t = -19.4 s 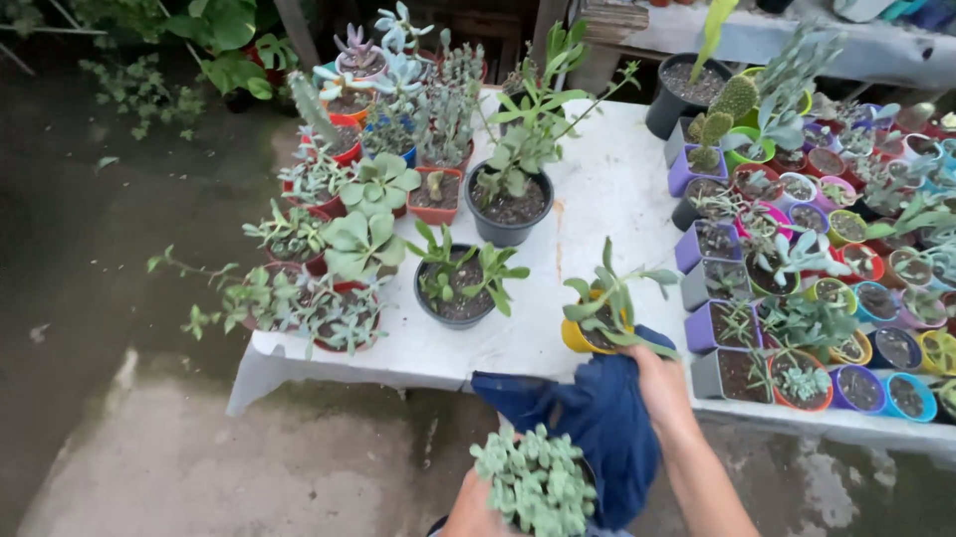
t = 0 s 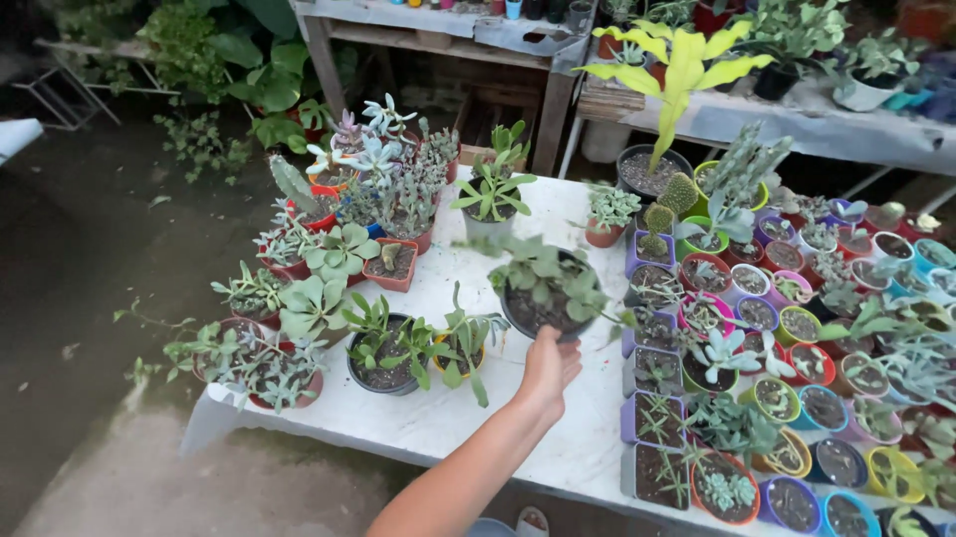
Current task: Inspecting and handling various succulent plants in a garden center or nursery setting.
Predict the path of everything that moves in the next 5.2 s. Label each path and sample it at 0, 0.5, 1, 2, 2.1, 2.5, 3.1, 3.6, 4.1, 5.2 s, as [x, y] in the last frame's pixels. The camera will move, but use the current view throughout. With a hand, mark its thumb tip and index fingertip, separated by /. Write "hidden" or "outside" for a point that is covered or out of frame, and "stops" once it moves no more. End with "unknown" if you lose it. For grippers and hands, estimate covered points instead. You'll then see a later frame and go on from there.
black pot with tall leafy stems: [550, 294] [567, 424] outside outside outside outside outside outside outside outside
left hand: [553, 329]/[575, 340] [516, 446]/[541, 471] outside outside outside outside outside outside outside outside

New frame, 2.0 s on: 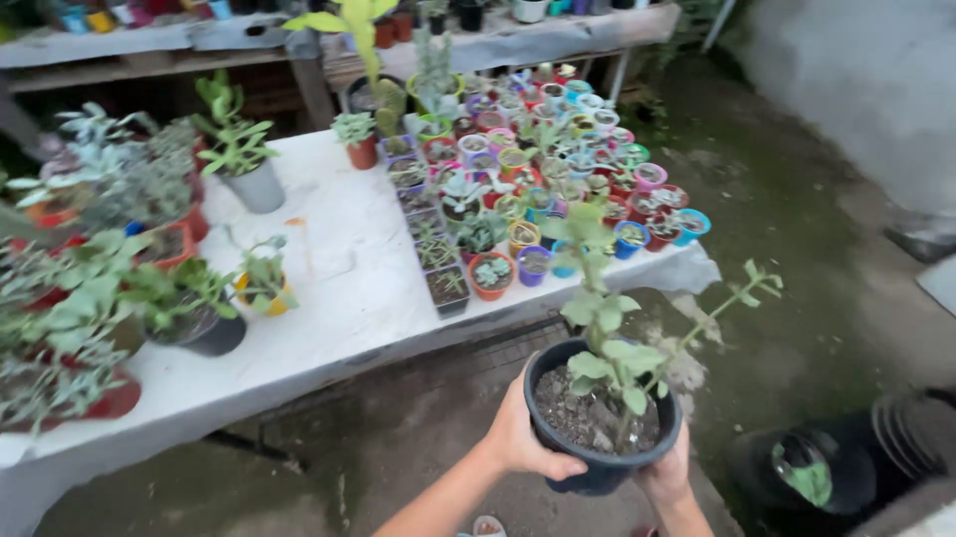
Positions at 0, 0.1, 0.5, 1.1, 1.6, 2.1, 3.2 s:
dark blue cloth: [666, 403] [688, 408] [600, 492] [674, 489] [675, 467] [636, 490] [589, 483]
black pot with tall leafy stems: [600, 413] [605, 402] [645, 418] [630, 444] [615, 393] [634, 407] [615, 390]
left hand: [577, 466]/[571, 350] [597, 456]/[568, 333] [614, 487]/[580, 362] [601, 501]/[617, 375] [636, 458]/[556, 344] [596, 470]/[560, 324] [541, 366]/[531, 389]
right hand: [661, 448]/[643, 376] [665, 429]/[664, 391] [637, 497]/[692, 416] [652, 497]/[694, 421] [586, 496]/[698, 416] [690, 478]/[699, 367] [598, 453]/[648, 383]

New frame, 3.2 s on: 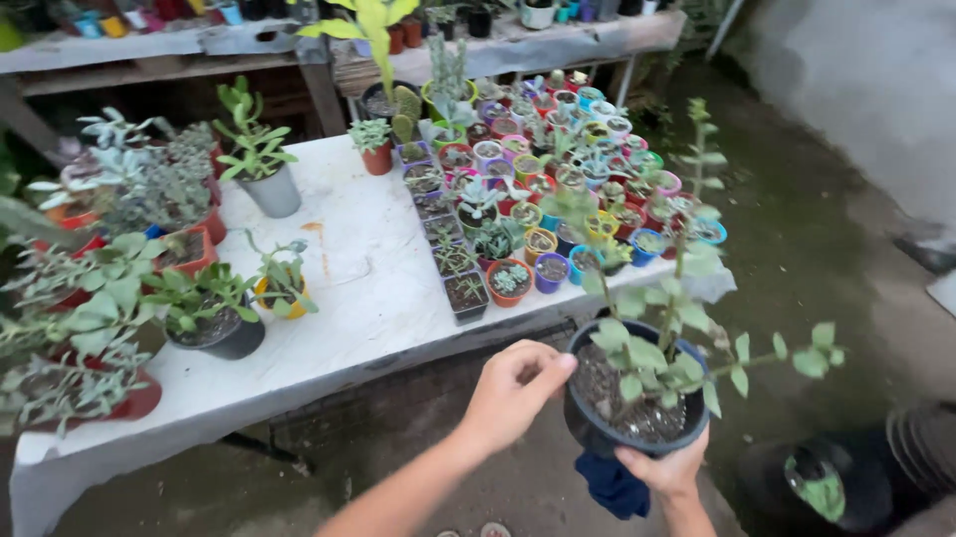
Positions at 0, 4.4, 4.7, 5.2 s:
dark blue cloth: [612, 480] [553, 461] [523, 457] [482, 435]
black pot with tall leafy stems: [636, 388] [335, 120] stops
left hand: [567, 363]/[555, 386] [510, 463]/[506, 429] [501, 461]/[498, 449] [425, 439]/[426, 434]
right hand: [622, 450]/[669, 381] [554, 472]/[549, 438] [520, 475]/[520, 423] [473, 440]/[473, 397]

